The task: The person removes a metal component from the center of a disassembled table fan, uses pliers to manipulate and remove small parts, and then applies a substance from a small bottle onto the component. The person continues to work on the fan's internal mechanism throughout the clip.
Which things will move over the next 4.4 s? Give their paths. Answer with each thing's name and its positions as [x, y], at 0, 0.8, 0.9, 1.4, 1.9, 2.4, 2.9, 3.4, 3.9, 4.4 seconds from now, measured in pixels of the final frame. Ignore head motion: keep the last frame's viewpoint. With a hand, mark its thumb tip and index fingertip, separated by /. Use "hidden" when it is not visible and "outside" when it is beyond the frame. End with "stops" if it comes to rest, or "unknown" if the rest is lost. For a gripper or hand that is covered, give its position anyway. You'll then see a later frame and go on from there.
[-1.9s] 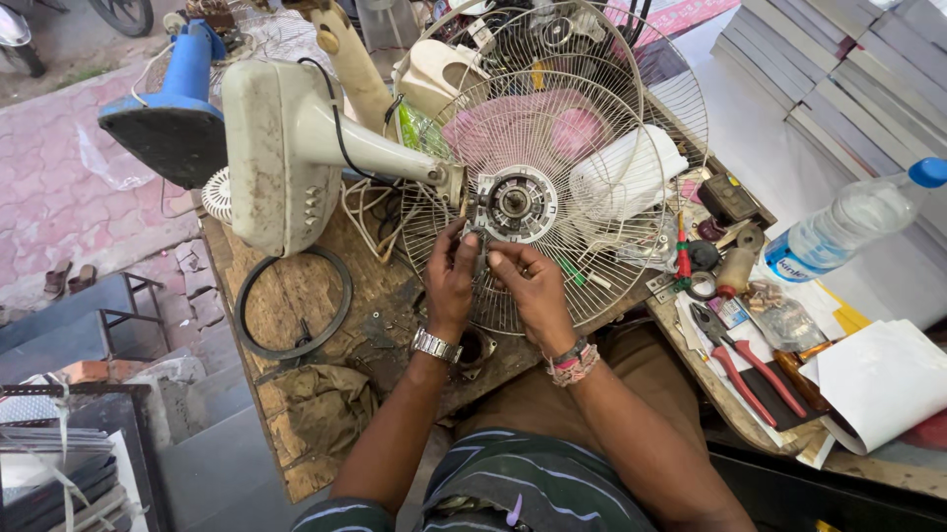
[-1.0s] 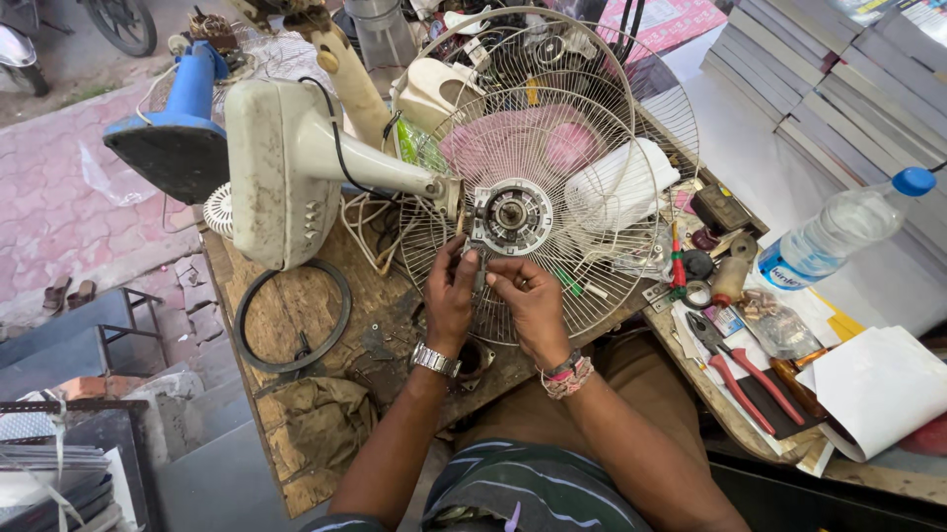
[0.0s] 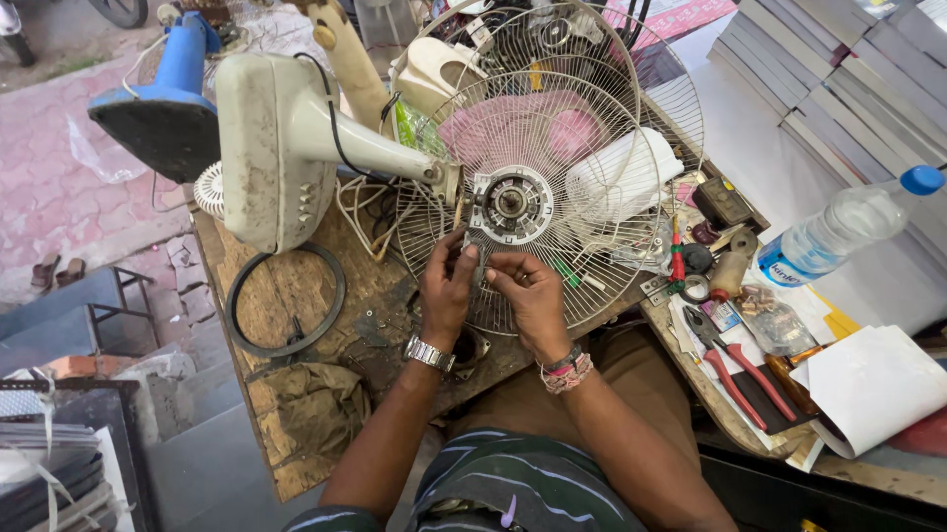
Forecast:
grey metal motor end cover: [476, 262] [459, 255] [455, 258] [438, 268] [408, 265] [416, 265] [456, 248] [467, 243] [457, 237] [469, 224]
red-handled pliers: [732, 362] [732, 362] [732, 362] [732, 362] [732, 362] [739, 353] [664, 363] [524, 333] [518, 324] [524, 314]
left hand: [471, 249]/[464, 229] [454, 245]/[450, 226] [447, 242]/[447, 226] [425, 247]/[431, 231] [372, 248]/[406, 240] [373, 246]/[417, 238] [441, 231]/[445, 201] [497, 269]/[443, 201] [477, 247]/[435, 193] [490, 234]/[446, 180]
right hand: [493, 274]/[494, 260] [486, 289]/[484, 277] [486, 302]/[481, 296] [484, 330]/[474, 318] [689, 326]/[703, 315] [719, 407]/[738, 389] [658, 397]/[652, 366] [511, 362]/[502, 333] [510, 357]/[506, 343] [505, 350]/[500, 327]

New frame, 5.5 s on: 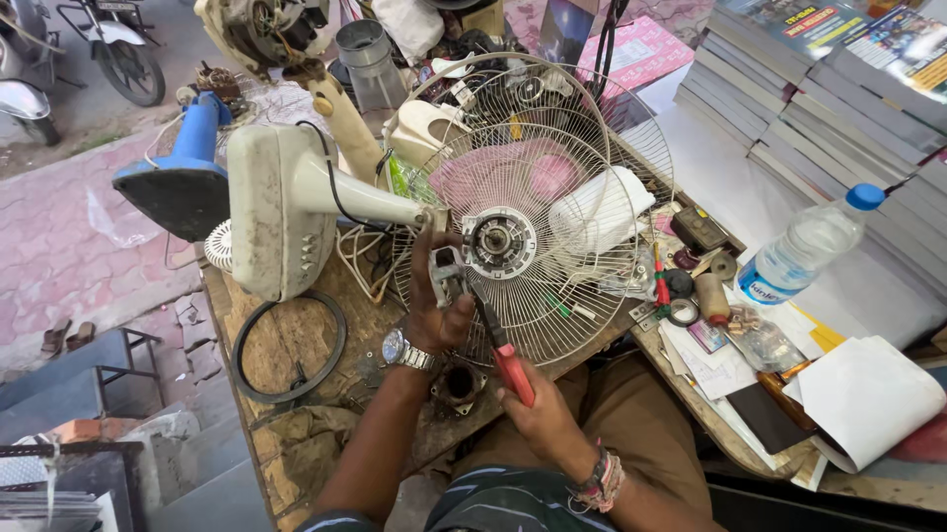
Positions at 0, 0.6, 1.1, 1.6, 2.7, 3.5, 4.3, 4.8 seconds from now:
grey metal motor end cover: [447, 275] [454, 275] [450, 275] [464, 289] [452, 283] [430, 278] [473, 267] [481, 306]
red-handled pliers: [503, 352] [501, 346] [500, 343] [511, 330] [498, 350] [497, 356] [518, 317] [529, 318]
left hand: [468, 295]/[431, 226] [480, 289]/[434, 228] [476, 286]/[431, 227] [457, 280]/[459, 242] [467, 289]/[431, 234] [446, 280]/[419, 238] [490, 300]/[449, 228] [465, 278]/[479, 265]
right hand: [501, 392]/[501, 366] [497, 394]/[496, 356] [499, 383]/[498, 351] [512, 336]/[511, 304] [495, 391]/[498, 356] [499, 386]/[501, 341] [515, 371]/[513, 329] [538, 333]/[537, 297]

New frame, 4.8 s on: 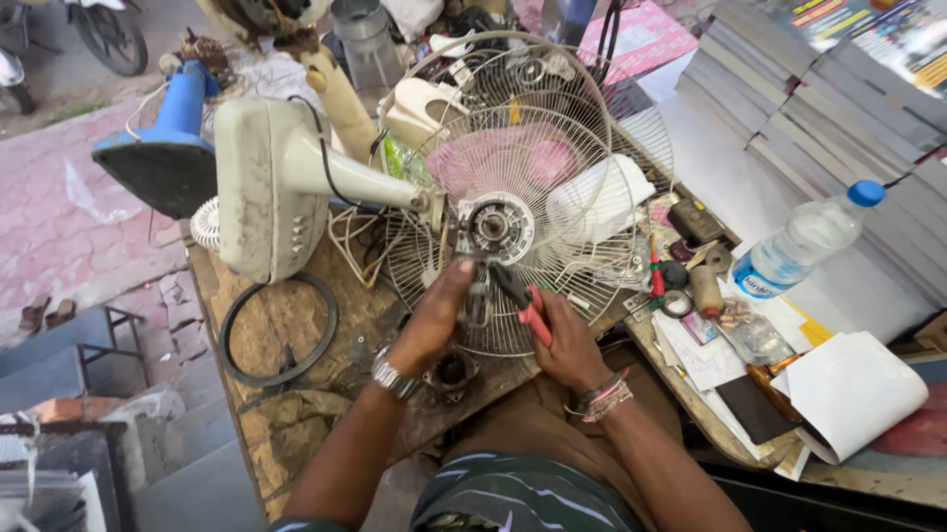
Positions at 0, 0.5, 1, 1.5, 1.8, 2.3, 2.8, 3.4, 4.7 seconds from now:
grey metal motor end cover: [476, 293] [446, 282] [452, 259] [421, 259] [436, 261] [431, 273] [453, 283] [453, 275] [448, 286]
red-handled pliers: [525, 306] [494, 320] [497, 321] [485, 325] [496, 324] [492, 328] [506, 309] [502, 310] [504, 325]
left hand: [461, 264]/[475, 251] [461, 312]/[427, 229] [466, 283]/[425, 217] [415, 259]/[419, 237] [438, 280]/[419, 235] [452, 296]/[418, 227] [429, 293]/[448, 263] [458, 308]/[446, 258] [399, 258]/[448, 259]
right hand: [533, 322]/[532, 285] [495, 363]/[498, 318] [500, 362]/[503, 318] [498, 353]/[503, 306] [503, 365]/[502, 319] [499, 366]/[499, 316] [512, 344]/[514, 297] [496, 352]/[510, 342] [496, 364]/[503, 348]

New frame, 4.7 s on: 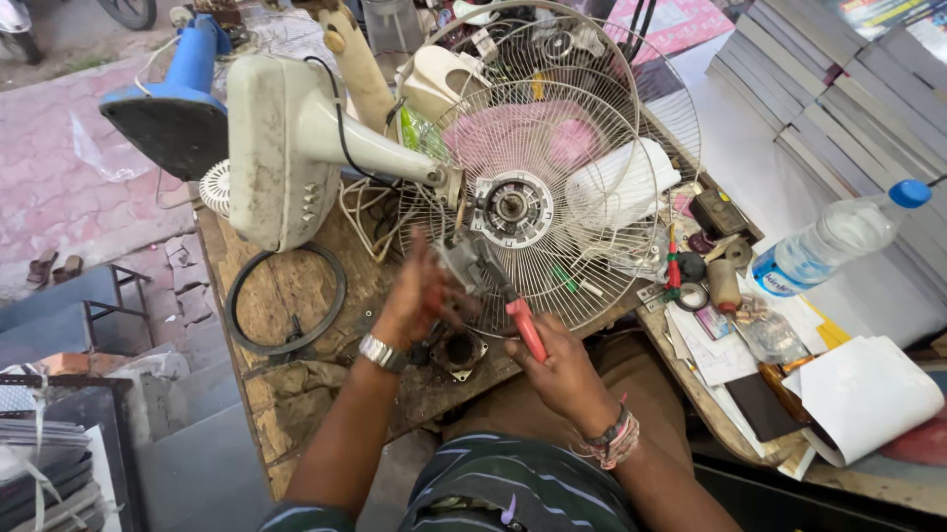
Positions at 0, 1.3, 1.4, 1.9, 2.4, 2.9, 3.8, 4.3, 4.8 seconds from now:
grey metal motor end cover: [462, 265] [447, 268] [449, 268] [477, 288] [469, 287] [476, 285] [475, 289] [465, 277] [417, 269]
left hand: [413, 233]/[462, 237] [401, 238]/[451, 244] [423, 267]/[396, 214] [457, 261]/[484, 272] [442, 258]/[475, 263] [492, 318]/[444, 242] [444, 270]/[481, 279] [467, 290]/[438, 242] [373, 253]/[436, 263]
right hand: [507, 346]/[513, 331] [504, 353]/[514, 340] [504, 353]/[515, 346] [507, 349]/[520, 343] [509, 355]/[516, 337] [511, 357]/[521, 341] [512, 350]/[519, 324] [511, 349]/[514, 316] [525, 352]/[527, 326]

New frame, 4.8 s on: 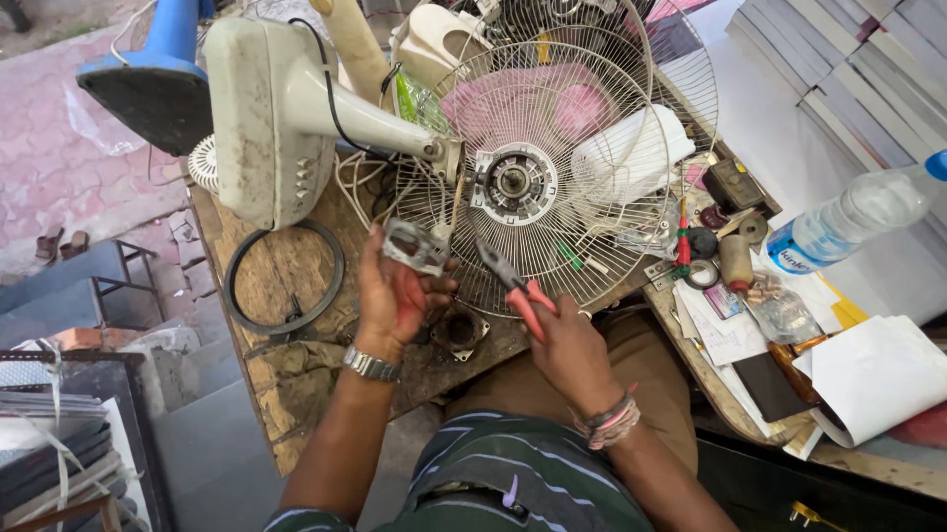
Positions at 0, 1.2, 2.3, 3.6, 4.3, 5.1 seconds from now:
grey metal motor end cover: [416, 247] [411, 249] [419, 247] [413, 246] [454, 234] [502, 241]
red-handled pliers: [519, 291] [521, 305] [739, 358] stops
small beige oil bottle with red nozzle: [735, 262] [735, 262] [735, 262] [735, 262] [735, 253] [669, 239]
left hand: [369, 230]/[436, 239] [368, 234]/[421, 234] [381, 237]/[420, 226] [375, 240]/[414, 221] [409, 219]/[478, 202] [519, 281]/[479, 193]
right hand: [528, 330]/[530, 303] [549, 337]/[538, 301] [572, 338]/[569, 321] [494, 305]/[495, 294] [718, 257]/[758, 243] [649, 259]/[722, 215]

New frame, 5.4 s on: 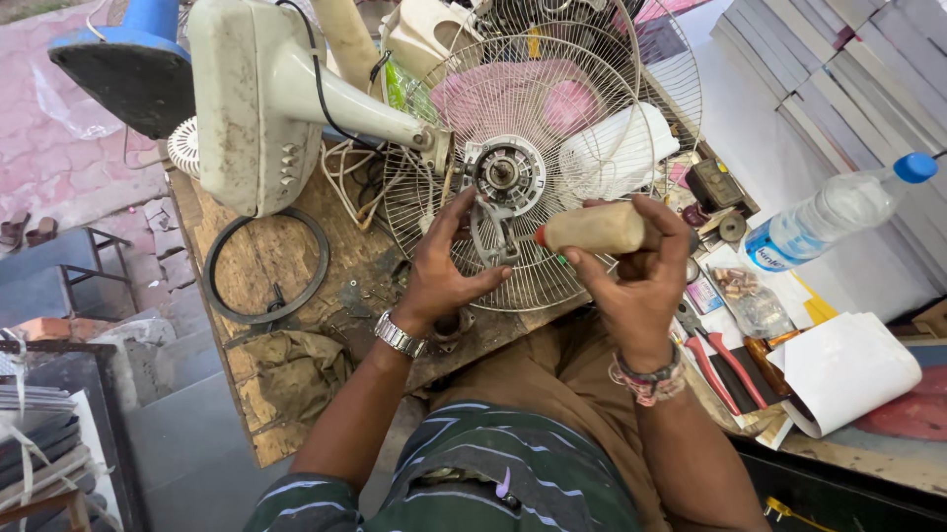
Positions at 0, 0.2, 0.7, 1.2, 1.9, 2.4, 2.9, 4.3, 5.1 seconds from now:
small beige oil bottle with red nozzle: [595, 229] [578, 224] [566, 235] [558, 229] [561, 242] [554, 234] [584, 235] [563, 233] [564, 229]
left hand: [509, 277]/[468, 185] [514, 279]/[470, 187] [509, 276]/[462, 182] [508, 276]/[458, 181] [506, 272]/[451, 177] [508, 278]/[457, 177] [504, 270]/[449, 175] [430, 215]/[509, 239] [439, 221]/[520, 245]
right hand: [569, 251]/[636, 196] [555, 249]/[618, 194] [540, 259]/[597, 207] [533, 254]/[589, 203] [536, 265]/[590, 214] [530, 256]/[584, 207] [554, 261]/[629, 208] [538, 256]/[603, 209] [541, 252]/[604, 206]

